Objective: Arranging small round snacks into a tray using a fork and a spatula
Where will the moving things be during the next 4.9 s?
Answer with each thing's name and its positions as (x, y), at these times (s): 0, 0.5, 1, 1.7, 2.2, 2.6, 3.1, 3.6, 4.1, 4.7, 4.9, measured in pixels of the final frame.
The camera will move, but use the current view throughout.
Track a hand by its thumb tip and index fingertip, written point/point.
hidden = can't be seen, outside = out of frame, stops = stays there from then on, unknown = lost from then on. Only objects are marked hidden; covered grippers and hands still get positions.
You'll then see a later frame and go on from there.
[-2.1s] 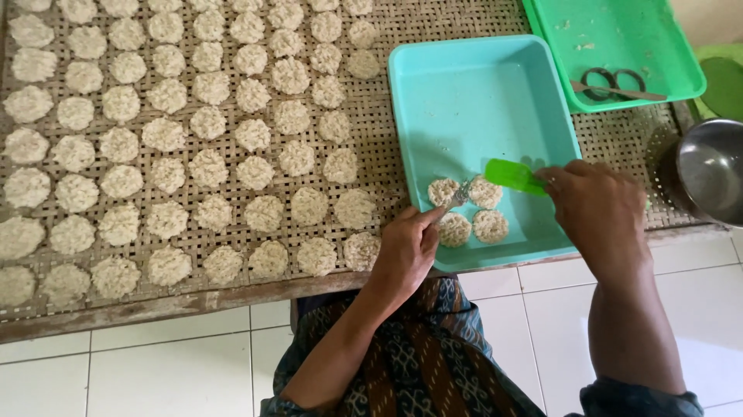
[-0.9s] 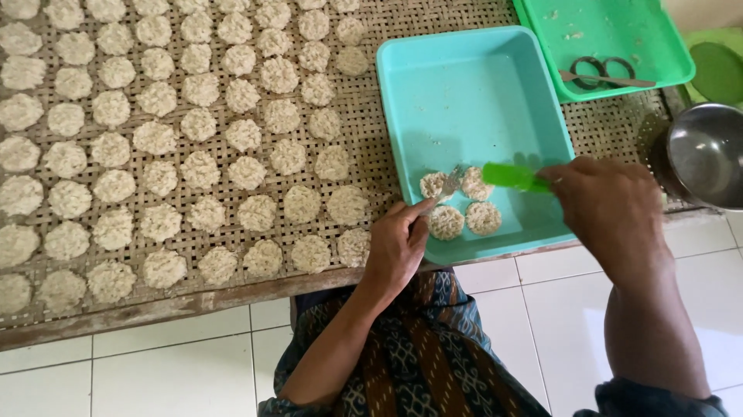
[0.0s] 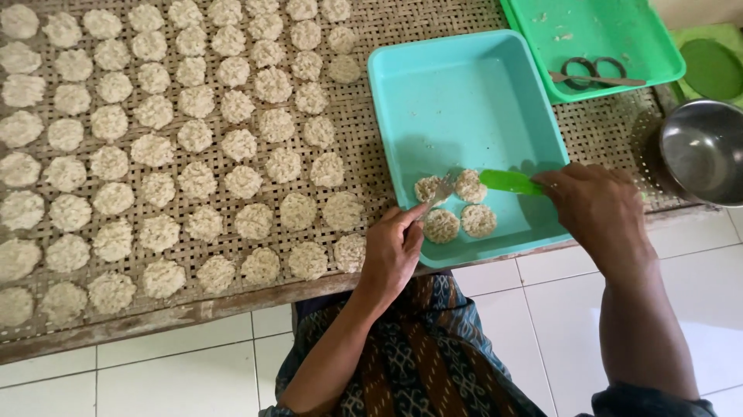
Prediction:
green plastic spatula: (524, 183) (528, 167) (521, 166) (528, 175) (521, 184) (516, 183) (502, 194) (542, 170) (519, 177) (508, 178) (509, 169)
right hand: (547, 189)/(544, 178) (553, 173)/(550, 161) (547, 173)/(543, 161) (556, 178)/(550, 170) (546, 190)/(543, 180) (544, 188)/(537, 178) (531, 203)/(513, 186) (576, 179)/(567, 168) (543, 189)/(535, 174) (531, 185)/(533, 175) (530, 175)/(534, 170)

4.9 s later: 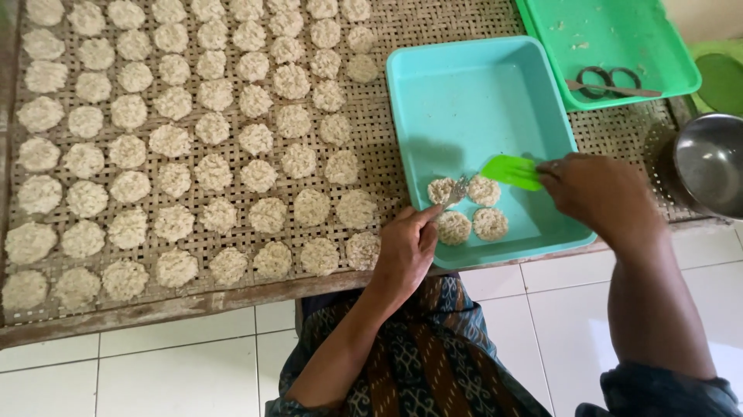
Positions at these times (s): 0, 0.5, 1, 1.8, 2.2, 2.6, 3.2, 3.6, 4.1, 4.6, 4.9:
green plastic spatula: (525, 174) (557, 202) (543, 204) (530, 205) (529, 190) (535, 178) (546, 166) (529, 188) (531, 209) (516, 208) (512, 210)
small metal fork: (453, 198) (442, 195) (444, 194) (442, 194) (446, 194) (466, 171) (461, 170) (455, 168) (453, 175) stops
left hand: (437, 227)/(440, 208) (431, 225)/(435, 204) (432, 226)/(435, 202) (431, 226)/(434, 202) (434, 225)/(438, 202) (448, 193)/(457, 177) (445, 187)/(454, 174) (440, 184)/(448, 172) (436, 191)/(447, 179) stops
right hand: (546, 180)/(549, 176) (584, 220)/(579, 199) (568, 217)/(560, 202) (554, 214)/(550, 206) (548, 199)/(548, 191) (564, 181)/(550, 170) (576, 171)/(559, 160) (560, 202)/(549, 182) (558, 226)/(537, 207) (546, 224)/(530, 209) (544, 226)/(530, 215)

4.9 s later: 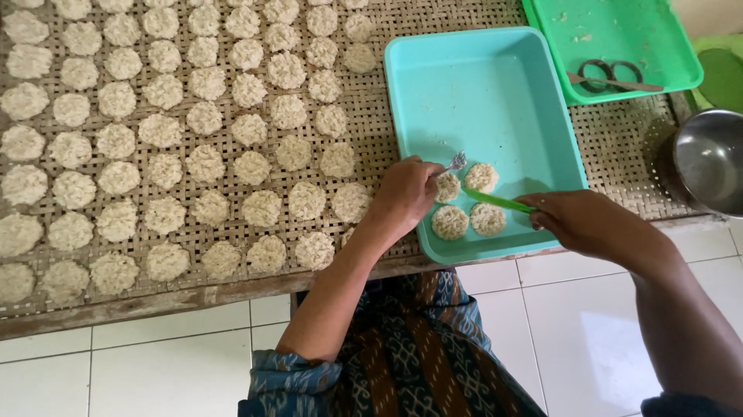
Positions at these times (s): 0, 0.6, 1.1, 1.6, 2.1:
green plastic spatula: (509, 204) (521, 181) (521, 195) (511, 188) (515, 196)
small metal fork: (450, 168) (447, 169) (445, 194) (446, 203) (453, 203)
left hand: (431, 183)/(442, 172) (429, 188)/(441, 176) (419, 223)/(433, 206) (424, 228)/(436, 210) (432, 227)/(445, 209)
right hand: (540, 220)/(527, 209) (550, 206)/(551, 224) (551, 228)/(545, 224) (542, 219)/(537, 217) (548, 222)/(542, 221)

